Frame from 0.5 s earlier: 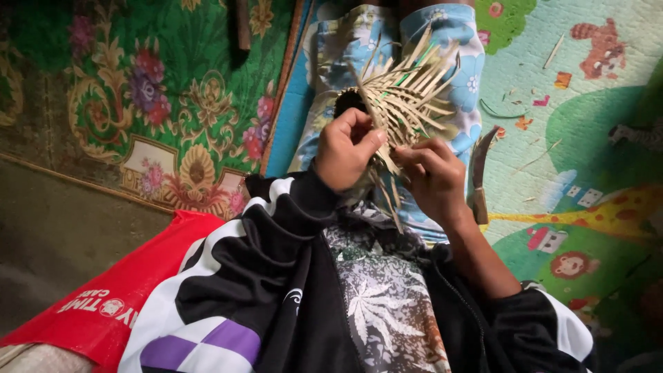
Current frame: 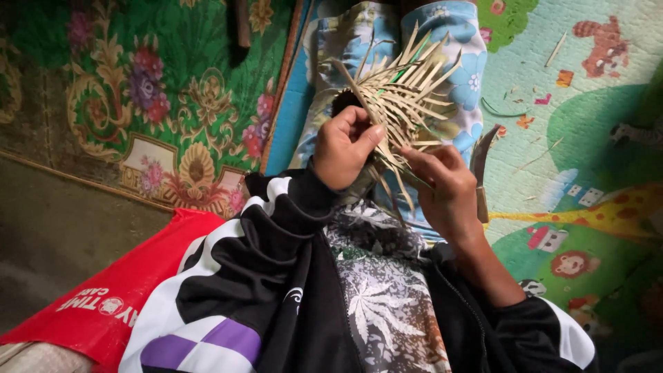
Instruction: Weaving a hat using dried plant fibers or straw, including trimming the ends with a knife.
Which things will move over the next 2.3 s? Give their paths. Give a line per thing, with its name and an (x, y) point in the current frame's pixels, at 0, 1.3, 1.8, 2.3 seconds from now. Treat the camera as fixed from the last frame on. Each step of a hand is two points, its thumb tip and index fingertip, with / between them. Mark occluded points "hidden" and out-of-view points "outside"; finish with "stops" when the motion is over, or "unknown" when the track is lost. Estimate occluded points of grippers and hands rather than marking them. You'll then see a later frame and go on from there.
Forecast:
left hand: (382, 127)/(377, 123) (385, 128)/(383, 126) (379, 126)/(381, 112) (365, 107)/(370, 96)
right hand: (407, 170)/(404, 152) (403, 156)/(404, 151) (395, 150)/(400, 147) (384, 152)/(389, 149)

